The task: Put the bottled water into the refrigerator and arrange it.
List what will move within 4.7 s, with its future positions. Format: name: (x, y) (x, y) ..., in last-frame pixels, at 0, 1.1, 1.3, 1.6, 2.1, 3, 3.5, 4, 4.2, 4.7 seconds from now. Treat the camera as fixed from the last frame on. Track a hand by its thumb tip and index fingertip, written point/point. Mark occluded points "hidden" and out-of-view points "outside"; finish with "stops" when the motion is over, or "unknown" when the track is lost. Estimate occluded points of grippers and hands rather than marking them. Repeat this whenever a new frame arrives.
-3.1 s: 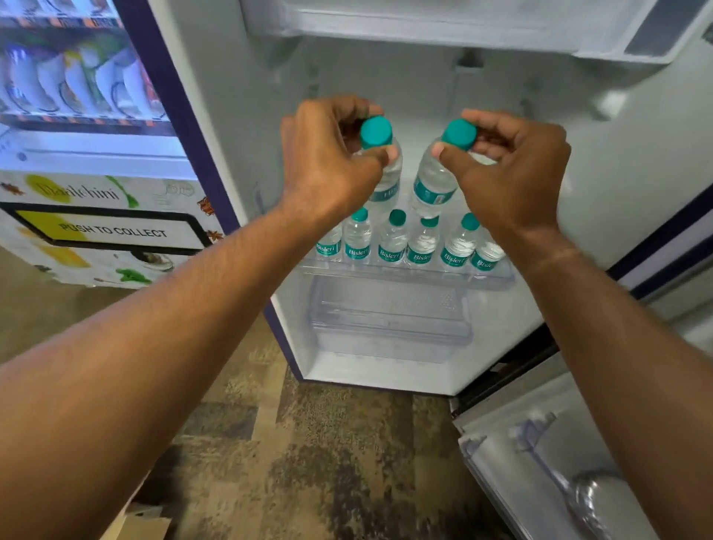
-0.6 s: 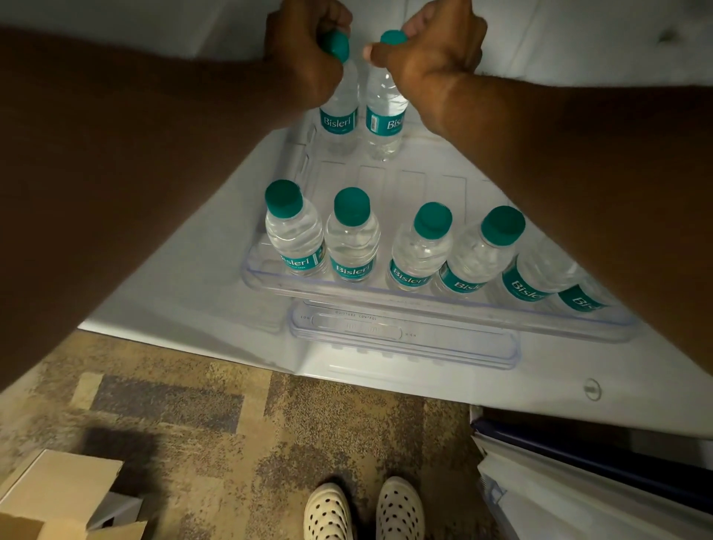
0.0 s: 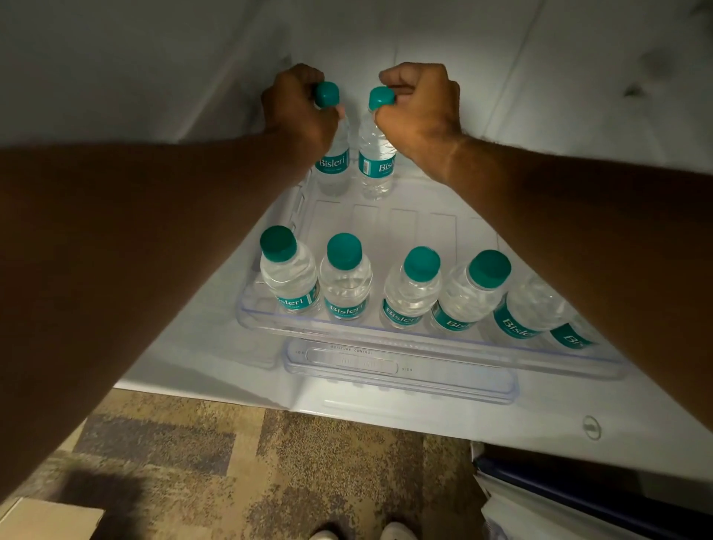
left hand: (339, 107)/(323, 81) (340, 108)/(326, 80) (345, 117)/(312, 69) (356, 129)/(320, 47) (357, 158)/(307, 31) outside outside outside outside outside
right hand: (369, 114)/(383, 80) (360, 109)/(382, 82) (360, 111)/(392, 69) (367, 127)/(415, 53) (391, 146)/(467, 36) outside outside outside outside outside

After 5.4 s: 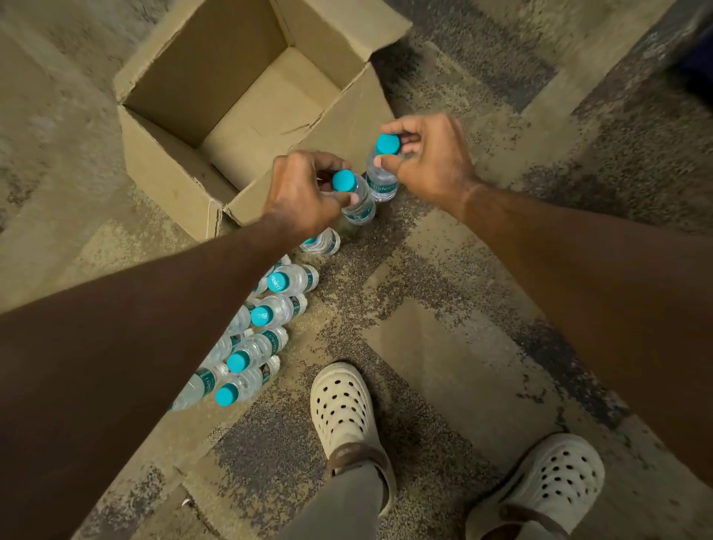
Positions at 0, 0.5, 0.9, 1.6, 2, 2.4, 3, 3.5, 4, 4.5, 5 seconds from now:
small water bottle with teal cap: (383, 169) outside hidden hidden hidden hidden hidden hidden hidden hidden hidden
small water bottle with teal cap: (353, 197) outside hidden hidden hidden hidden hidden hidden hidden hidden hidden
left hand: (360, 191)/(349, 162) outside unknown
right hand: (380, 156)/(392, 120) outside unknown

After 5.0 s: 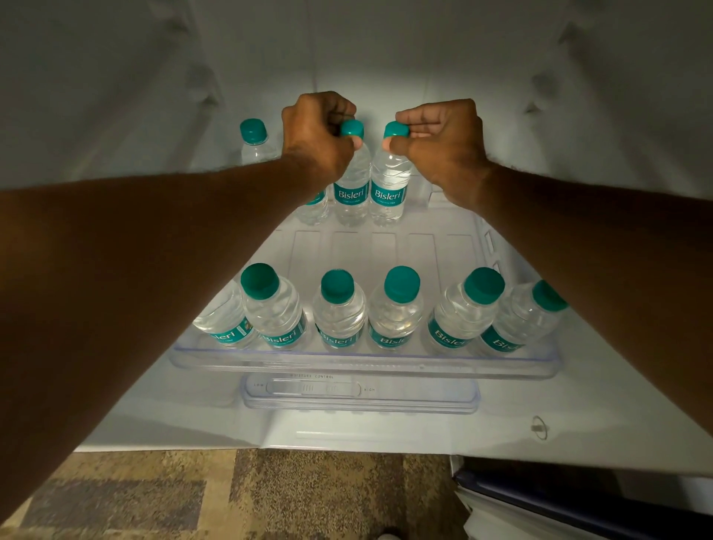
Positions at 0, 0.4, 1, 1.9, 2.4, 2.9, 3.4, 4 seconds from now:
small water bottle with teal cap: (390, 178) (390, 178) (387, 200) stops
small water bottle with teal cap: (351, 177) (351, 178) (343, 198) stops
left hand: (364, 131)/(352, 108) (362, 141)/(348, 110) (365, 167)/(329, 83) outside/(131, 427) outside unknown
right hand: (386, 137)/(401, 115) (379, 143)/(398, 114) (387, 156)/(427, 95) outside/(331, 380) outside outside outside outside

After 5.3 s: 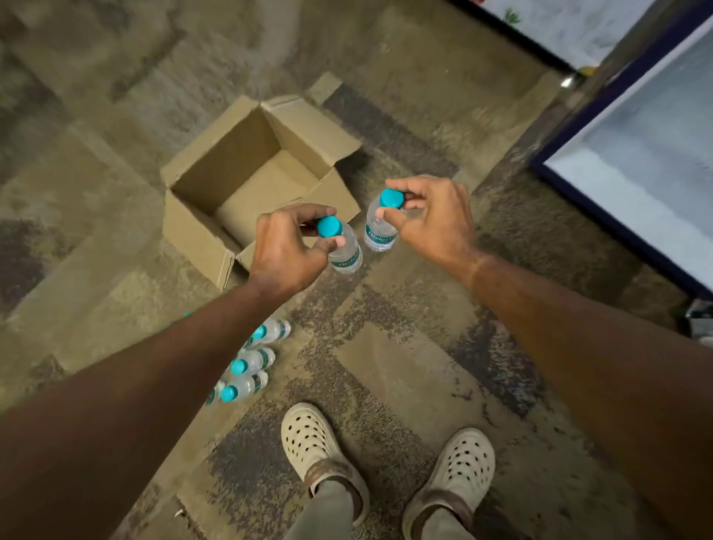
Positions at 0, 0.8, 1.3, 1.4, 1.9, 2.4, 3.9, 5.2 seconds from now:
small water bottle with teal cap: (383, 222) outside hidden hidden hidden outside outside outside
small water bottle with teal cap: (341, 246) outside hidden hidden hidden outside outside outside
left hand: (341, 237)/(333, 209) outside unknown

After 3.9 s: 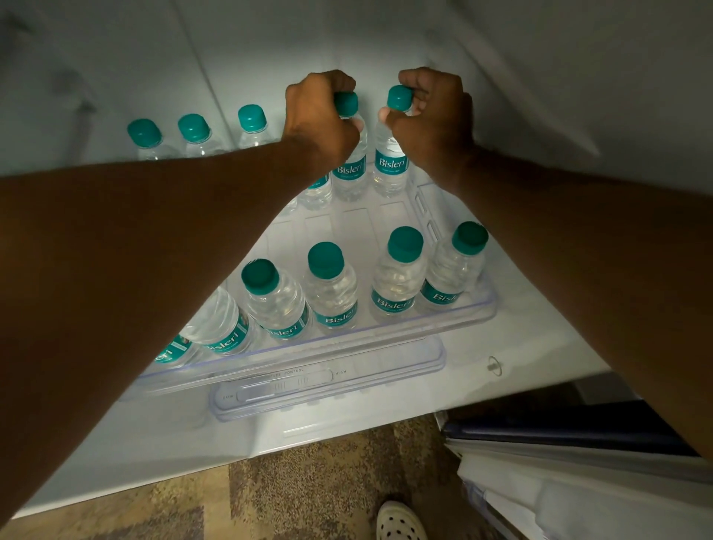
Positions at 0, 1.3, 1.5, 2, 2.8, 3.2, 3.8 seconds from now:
left hand: (359, 116)/(348, 76) (190, 395)/(66, 231) outside unknown
right hand: (380, 103)/(402, 72) (255, 331)/(331, 164) (191, 494)/(260, 301) unknown

